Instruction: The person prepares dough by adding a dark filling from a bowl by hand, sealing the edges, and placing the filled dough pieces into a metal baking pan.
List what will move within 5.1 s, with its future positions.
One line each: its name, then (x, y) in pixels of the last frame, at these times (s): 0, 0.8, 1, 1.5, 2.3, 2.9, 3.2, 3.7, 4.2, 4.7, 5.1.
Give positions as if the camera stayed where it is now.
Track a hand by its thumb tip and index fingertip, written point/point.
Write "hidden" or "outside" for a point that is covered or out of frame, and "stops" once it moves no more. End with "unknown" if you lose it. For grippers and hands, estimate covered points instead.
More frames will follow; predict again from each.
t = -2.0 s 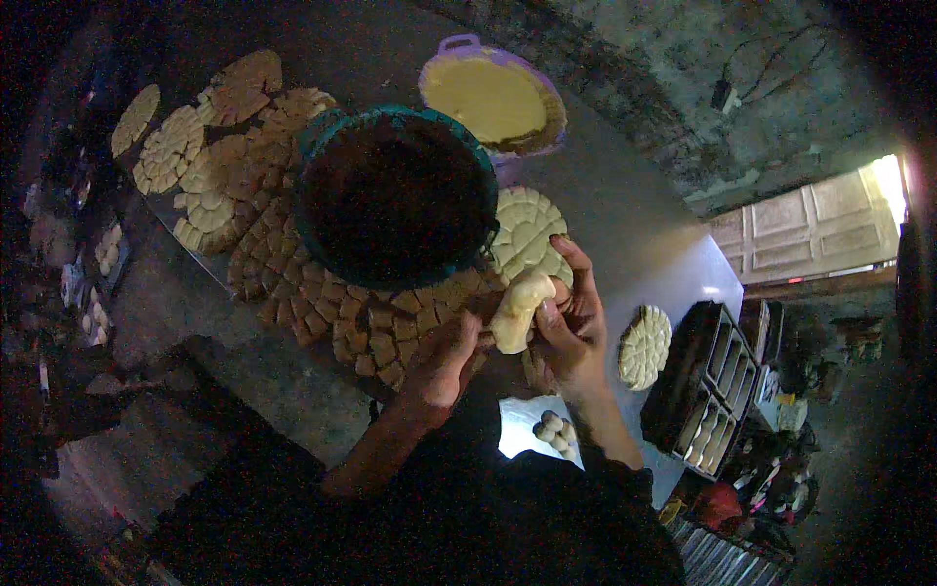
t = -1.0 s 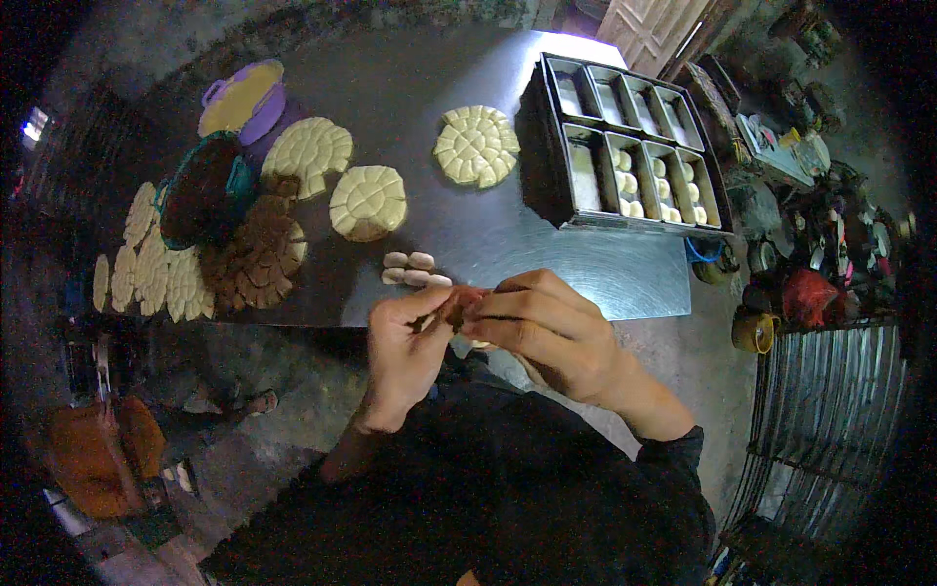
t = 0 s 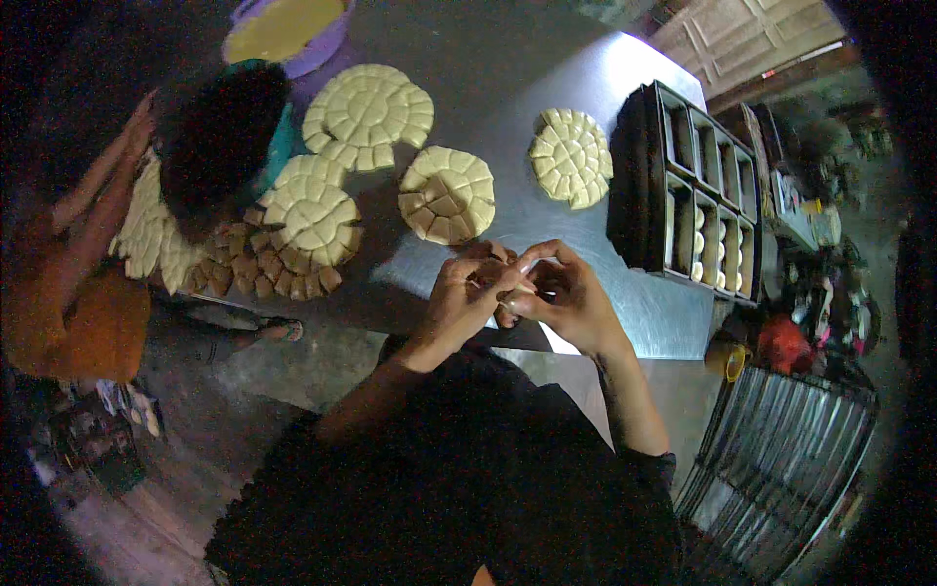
cluster of filled dough buns: (494, 287) (504, 291) (483, 277) (659, 273) (666, 221) (662, 238) (665, 228) (673, 234) stops
dough piece with yellow filling: (507, 290) (475, 279) hidden hidden hidden hidden hidden hidden hidden hidden hidden
dough piece with dark filling: hidden hidden hidden hidden hidden hidden hidden hidden (386, 135) (474, 284) (557, 280)
dough piece with dark filling: hidden hidden hidden hidden hidden hidden hidden hidden hidden (494, 280) (643, 327)
left hand: (518, 272)/(519, 266) (465, 310)/(478, 269) (470, 289)/(475, 262) (566, 249)/(568, 226) (679, 281)/(672, 247) (686, 287)/(662, 271) (679, 285)/(668, 265) (490, 287)/(485, 275) (368, 263)/(371, 248) (472, 288)/(461, 273) (551, 286)/(552, 257)
right hand: (516, 304)/(527, 261) (519, 305)/(523, 268) (487, 298)/(466, 276) (662, 263)/(636, 252) (670, 214)/(662, 202) (669, 233)/(660, 218) (673, 224)/(667, 208) (503, 204)/(495, 197) (393, 128)/(389, 125) (494, 287)/(491, 263) (633, 327)/(647, 314)

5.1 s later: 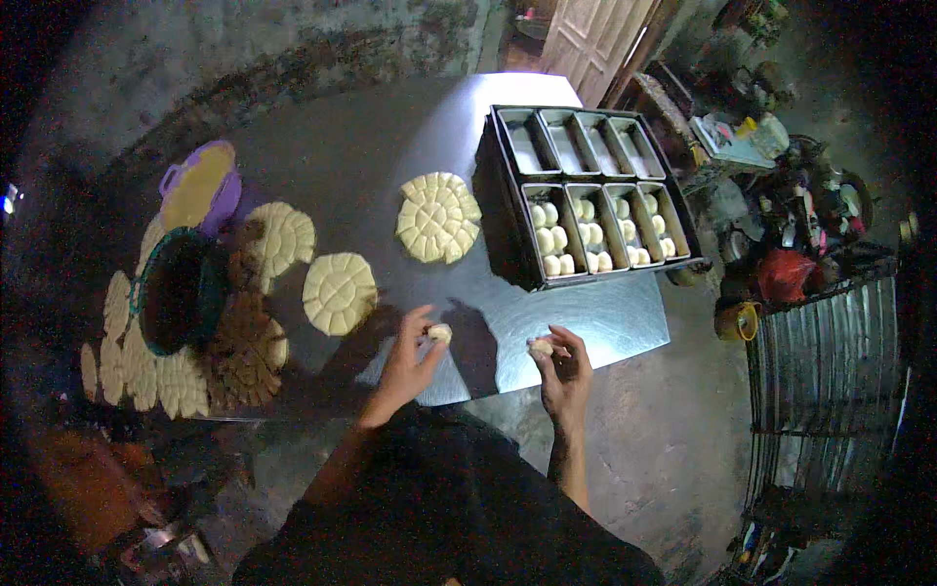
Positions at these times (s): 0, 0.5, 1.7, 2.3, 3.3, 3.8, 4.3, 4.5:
dough piece with dark filling: (439, 335) hidden (181, 338) (199, 369) (299, 374) (303, 342) (402, 367) (400, 366)
dough piece with dark filling: (540, 347) hidden hidden hidden hidden (445, 315) stops
left hand: (435, 342)/(427, 317) (422, 409)/(409, 365) (182, 399)/(191, 390) (194, 383)/(208, 360) (312, 373)/(307, 348) (310, 344)/(321, 336) (371, 370)/(362, 361) (394, 372)/(390, 357)
right hand: (532, 350)/(542, 333) (372, 365)/(370, 318) (173, 323)/(188, 327) (221, 382)/(204, 351) (306, 371)/(288, 351) (290, 365)/(300, 325) (458, 355)/(460, 343) (462, 323)/(465, 312)

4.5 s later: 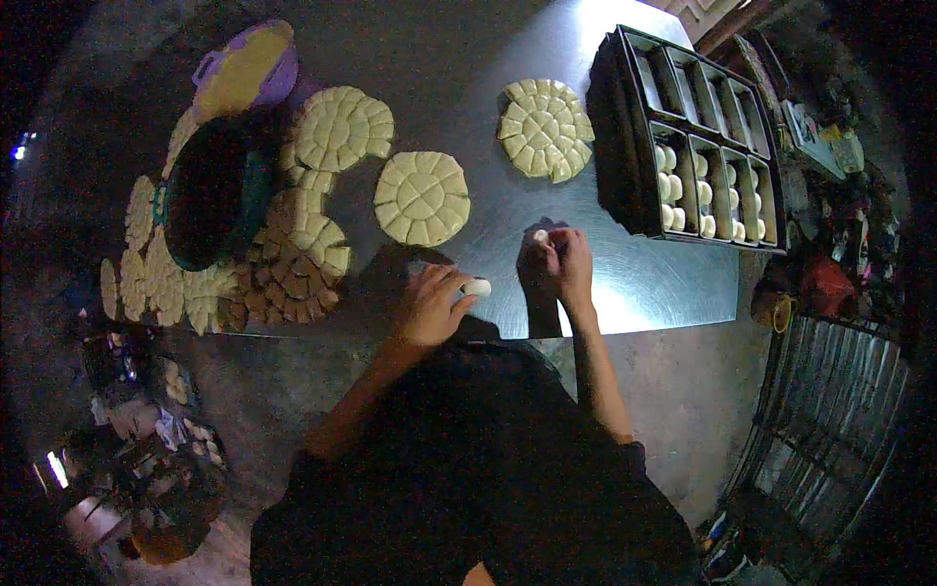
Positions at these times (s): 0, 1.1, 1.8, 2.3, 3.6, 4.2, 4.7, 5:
dough piece with dark filling: (540, 239) (189, 323) (186, 272) (234, 309) (323, 340) (434, 310) (471, 285) (472, 287)
left hand: (471, 295)/(468, 276) (248, 294)/(234, 274) (219, 304)/(227, 282) (280, 302)/(283, 269) (362, 294)/(374, 266) (421, 307)/(420, 284) (464, 263)/(473, 251) (479, 281)/(484, 267)
right hand: (549, 247)/(555, 236) (209, 300)/(203, 268) (202, 238)/(206, 225) (301, 290)/(275, 265) (390, 344)/(349, 279) (453, 311)/(466, 292) (527, 249)/(527, 234) (513, 129)/(514, 116)

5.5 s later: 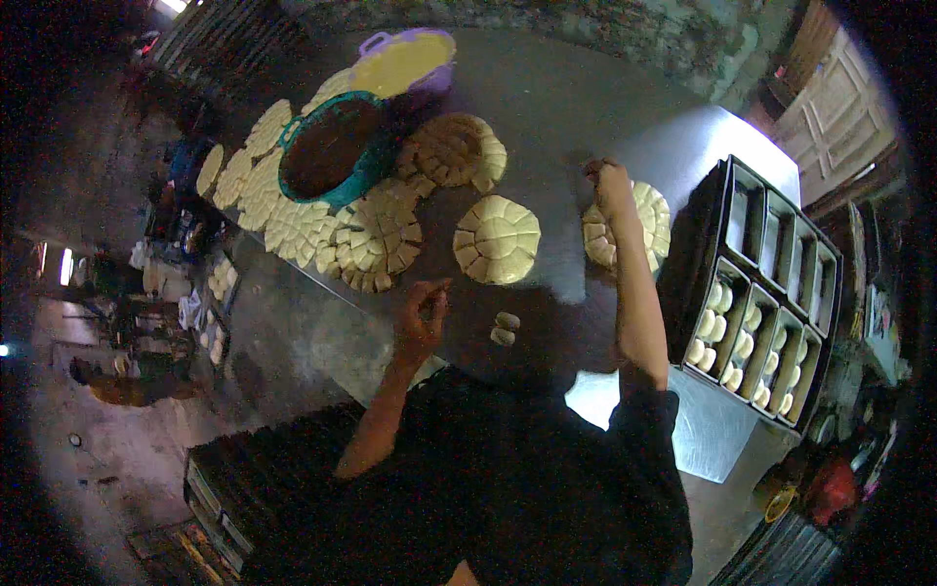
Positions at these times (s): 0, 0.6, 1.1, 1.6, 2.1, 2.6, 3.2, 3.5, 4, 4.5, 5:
dough piece with yellow filling: (593, 171) (368, 183) (333, 158) (411, 95) (334, 166) (385, 272) (416, 415) (387, 371) (395, 325) (531, 353) (523, 343)
left hand: (446, 296)/(448, 282) (361, 245)/(372, 192) (346, 161)/(358, 137) (357, 161)/(363, 148) (328, 176)/(358, 165) (389, 296)/(398, 255) (428, 385)/(439, 379) (402, 368)/(417, 357) (405, 322)/(432, 333) (464, 334)/(464, 317) (511, 363)/(525, 347)
right hand: (595, 176)/(592, 167) (386, 200)/(391, 161) (335, 149)/(357, 120) (401, 87)/(412, 84) (338, 152)/(344, 138) (407, 307)/(394, 285) (426, 421)/(414, 410) (387, 382)/(393, 358) (379, 349)/(413, 317) (546, 360)/(551, 358) (628, 298)/(635, 296)

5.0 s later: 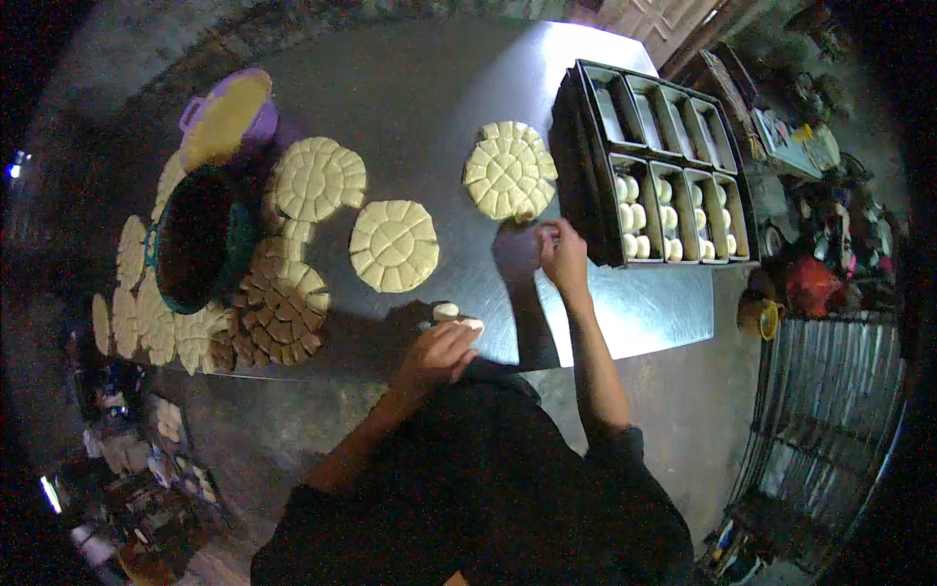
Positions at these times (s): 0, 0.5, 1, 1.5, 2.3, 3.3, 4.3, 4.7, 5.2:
dough piece with yellow filling: hidden (569, 156) (469, 246) (167, 316) (206, 160) (350, 394) (346, 403) (372, 295) (470, 310)
left hand: (470, 348)/(473, 327) (474, 354)/(475, 333) (451, 278)/(440, 244) (254, 299)/(226, 246) (200, 252)/(217, 233) (412, 372)/(389, 303) (380, 339)/(405, 323) (413, 279)/(426, 272) (450, 294)/(458, 287)
right hand: (541, 232)/(545, 226) (559, 164)/(569, 155) (490, 250)/(487, 229) (221, 295)/(227, 217) (216, 140)/(227, 133) (425, 367)/(419, 349) (402, 403)/(378, 349) (408, 303)/(437, 263) (498, 302)/(498, 291)

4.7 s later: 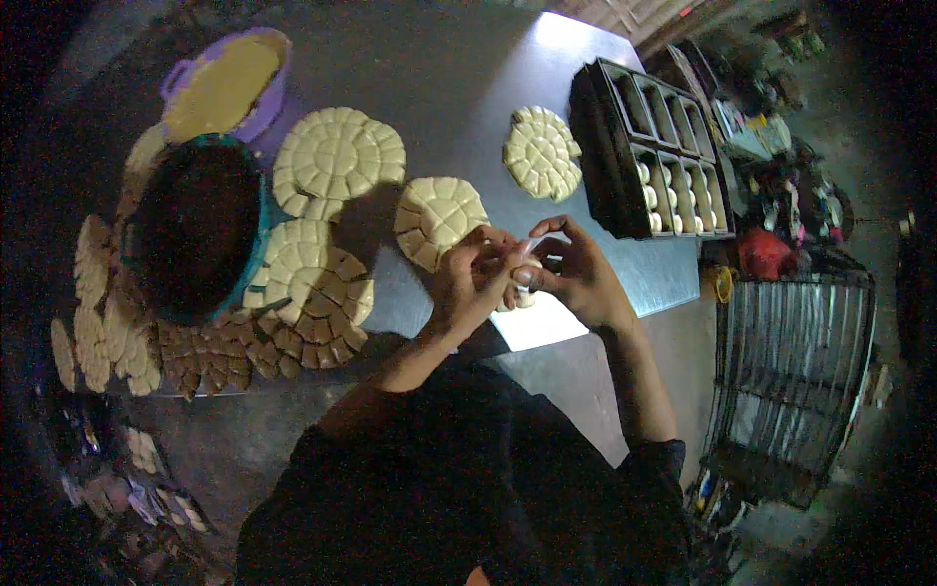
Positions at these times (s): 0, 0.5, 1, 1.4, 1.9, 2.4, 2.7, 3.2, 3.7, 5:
dough piece with yellow filling: hidden hidden (542, 169) (609, 175) (418, 145) (237, 154) (259, 118) (292, 203) (537, 242) (522, 326)
left hand: (520, 254)/(519, 247) (507, 270)/(511, 263) (526, 297)/(525, 288) (564, 224)/(562, 199) (551, 343)/(540, 253) (296, 207)/(270, 193) (324, 226)/(335, 208) (252, 227)/(294, 185) (539, 272)/(521, 222) (506, 327)/(524, 311)
right hand: (523, 277)/(536, 238) (535, 276)/(531, 266) (552, 149)/(562, 156) (613, 191)/(616, 166) (471, 241)/(453, 162) (240, 151)/(236, 122) (232, 110)/(244, 106) (292, 185)/(290, 110) (566, 268)/(563, 250) (521, 351)/(532, 298)

